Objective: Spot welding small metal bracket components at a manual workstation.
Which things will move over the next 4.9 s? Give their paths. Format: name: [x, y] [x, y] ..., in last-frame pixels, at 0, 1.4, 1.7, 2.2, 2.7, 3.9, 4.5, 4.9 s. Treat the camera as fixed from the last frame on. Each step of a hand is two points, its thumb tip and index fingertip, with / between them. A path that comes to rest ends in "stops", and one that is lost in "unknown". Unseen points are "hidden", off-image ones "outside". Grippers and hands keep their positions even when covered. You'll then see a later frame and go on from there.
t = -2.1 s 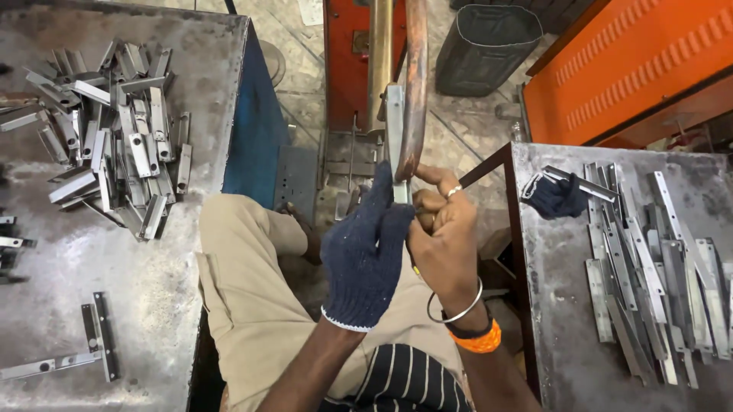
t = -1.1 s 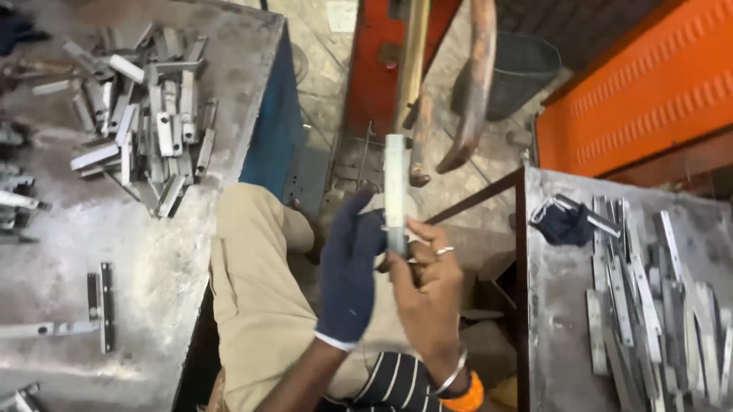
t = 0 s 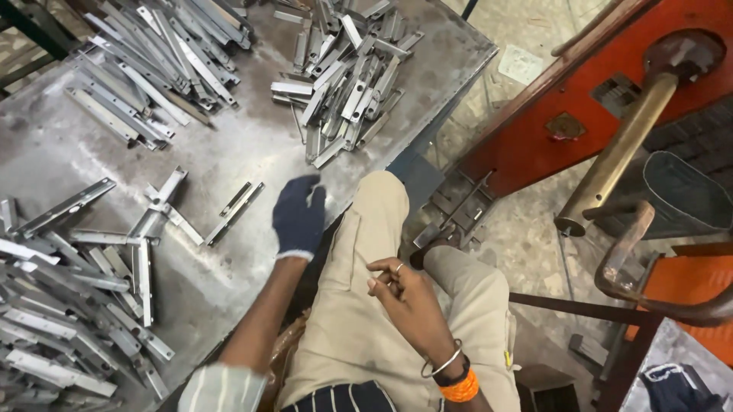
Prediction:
short metal channel: hidden [538, 305] [550, 319] [551, 329] [539, 315] [513, 298] [445, 240] [450, 273]
long metal angle strip: outside outside outside outside outside outside [491, 297] [534, 302]
left hand: [318, 188]/[315, 178] [540, 318]/[540, 305] [558, 329]/[556, 316] [560, 333]/[556, 327] [549, 325]/[545, 311] [501, 268]/[527, 287] [465, 250]/[460, 240] [470, 281]/[466, 277]
right hand: [370, 283]/[370, 270] [590, 303]/[583, 305] outside outside outside outside [485, 325]/[488, 290] [503, 290]/[502, 272]

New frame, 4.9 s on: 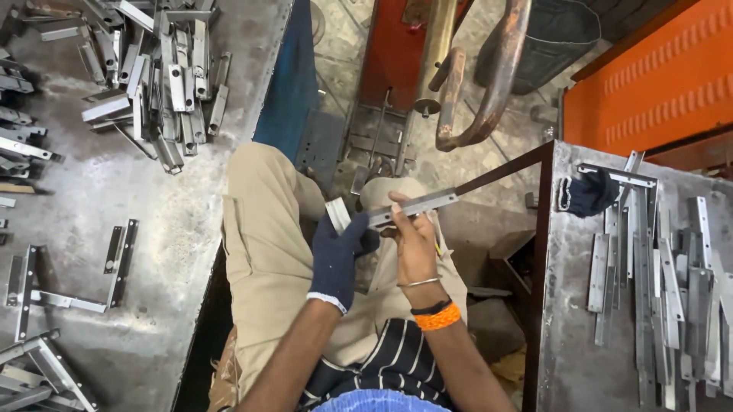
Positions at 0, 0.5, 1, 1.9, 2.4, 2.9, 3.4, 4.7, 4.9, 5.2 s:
short metal channel: [340, 220] [334, 211] [340, 196] hidden hidden hidden hidden hidden hidden hidden
long metal angle strip: [412, 207] [355, 202] [343, 197] [370, 185] [375, 186] [399, 199] [439, 194] [482, 118] [484, 119] [481, 127]
left hand: [360, 217]/[357, 216] [323, 207]/[333, 192] [335, 204]/[347, 193] [370, 204]/[384, 195] [368, 191]/[383, 198] [392, 207]/[407, 205] [429, 209]/[439, 202] [473, 176]/[466, 126] [488, 190]/[473, 122] [486, 196]/[470, 129]
right hand: [397, 210]/[393, 194] [370, 226]/[371, 206] [356, 240]/[358, 203] [383, 233]/[390, 199] [380, 236]/[389, 191] [402, 244]/[410, 208] [434, 245]/[445, 213] [463, 192]/[488, 141] [461, 190]/[488, 144] [457, 195]/[484, 154]

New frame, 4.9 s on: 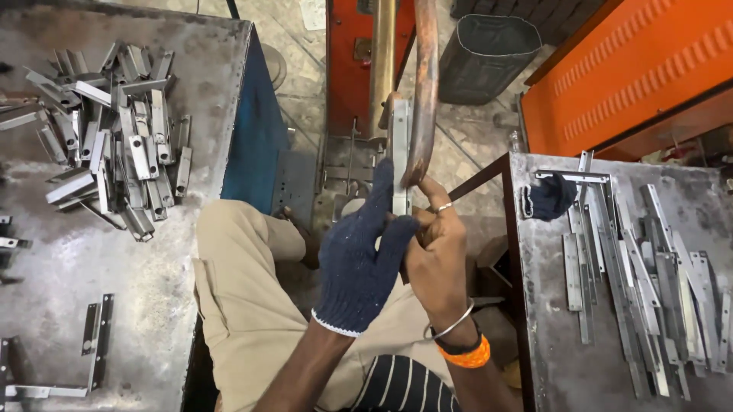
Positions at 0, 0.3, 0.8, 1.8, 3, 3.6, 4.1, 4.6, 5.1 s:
long metal angle strip: [400, 154] [402, 162] [339, 192] [28, 363] stops
short metal channel: hidden hidden hidden hidden [137, 228] [168, 223] [366, 234] [392, 243] [401, 252]
long metal angle strip: [573, 272] [573, 272] [573, 272] [573, 272] [573, 272] [573, 272] [573, 272] [586, 255] [585, 264]
left hand: [413, 223]/[384, 163] [411, 229]/[383, 170] [299, 216]/[314, 197] [133, 195]/[122, 198] [151, 246]/[129, 249] [169, 243]/[141, 240] [368, 244]/[376, 223] [395, 247]/[409, 243] [395, 245]/[408, 241]
right hand: [394, 223]/[413, 175] [391, 228]/[411, 185] [320, 249]/[331, 213] [188, 267]/[202, 271] [205, 255]/[210, 259] [232, 229]/[228, 223] [384, 254]/[383, 251] [583, 262]/[593, 258] [599, 267]/[602, 267]

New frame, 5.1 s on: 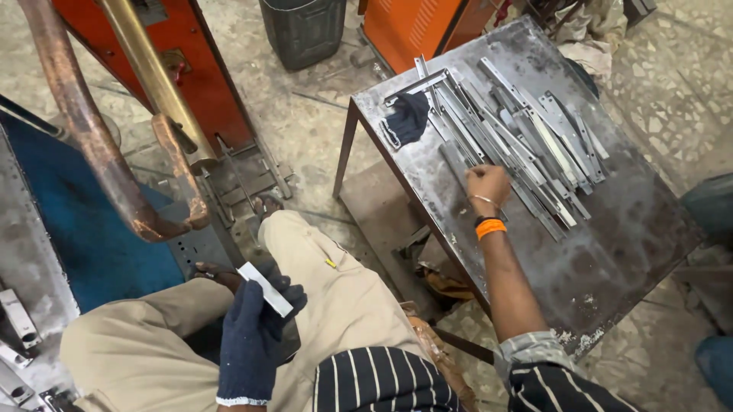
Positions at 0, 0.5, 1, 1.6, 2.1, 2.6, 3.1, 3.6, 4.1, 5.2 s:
short metal channel: [266, 288] [242, 294] [182, 323] hidden hidden hidden hidden hidden hidden hidden
long metal angle strip: [458, 174] [365, 189] [96, 366] [67, 392] [115, 362] [132, 351] [118, 360] [121, 354] [142, 336] [113, 281]
left hand: [252, 288]/[270, 270] [225, 294]/[243, 273] [174, 333]/[191, 320] [158, 333]/[184, 304] [202, 331]/[198, 305] [213, 331]/[202, 302] [178, 320]/[203, 288] [164, 317]/[194, 288] [191, 303]/[223, 287] [154, 254]/[180, 234]
right hand: [469, 170]/[472, 168] [378, 177]/[382, 173] [197, 317]/[200, 307] [219, 348]/[197, 313] [230, 336]/[217, 305] [232, 337]/[219, 309] [231, 334]/[221, 304] [229, 347]/[208, 299] [243, 323]/[235, 295] [219, 300]/[200, 240]

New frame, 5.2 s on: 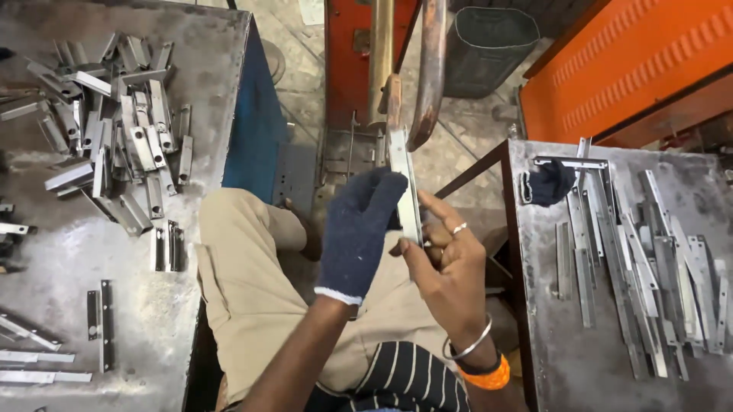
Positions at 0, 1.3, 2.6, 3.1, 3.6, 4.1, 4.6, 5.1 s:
long metal angle strip: [404, 187] [359, 187] [13, 387] stops
short metal channel: [159, 247] [159, 247] [166, 218] [365, 239] [408, 246] [422, 250] [387, 249] hidden
long metal angle strip: [565, 260] [565, 260] [565, 260] [565, 260] [565, 260] [599, 264] [401, 242] [353, 237]
left hand: [396, 183]/[410, 180] [329, 223]/[325, 198] [183, 224]/[180, 226] [364, 242]/[360, 210] [385, 233]/[400, 226] [401, 240]/[413, 232] [364, 240]/[378, 234] [347, 243]/[367, 236]
right hand: [402, 244]/[419, 193] [360, 242]/[374, 205] [284, 276]/[283, 257] [385, 251]/[384, 243] [581, 261]/[592, 260] [602, 276]/[605, 279] [410, 281]/[414, 244] [368, 282]/[367, 247]

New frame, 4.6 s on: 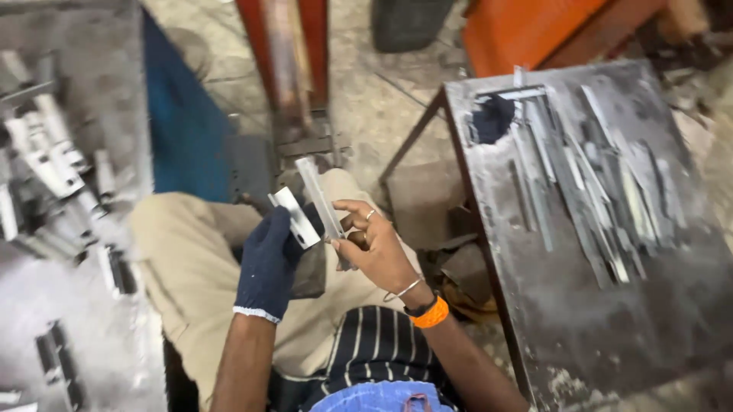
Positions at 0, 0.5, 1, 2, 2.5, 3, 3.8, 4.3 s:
long metal angle strip: [323, 208] [260, 215] [273, 212] [280, 209] [273, 211] [282, 207] [312, 181] [306, 160]
left hand: [278, 215]/[296, 206] [243, 222]/[270, 209] [257, 230]/[269, 215] [265, 227]/[274, 208] [258, 217]/[282, 210] [268, 217]/[286, 216] [293, 201]/[302, 187] [290, 164]/[321, 160]
right hand: [335, 245]/[332, 207] [284, 257]/[273, 221] [291, 252]/[290, 224] [294, 250]/[292, 224] [292, 260]/[282, 222] [299, 251]/[296, 221] [325, 229]/[327, 204] [314, 200]/[315, 177]

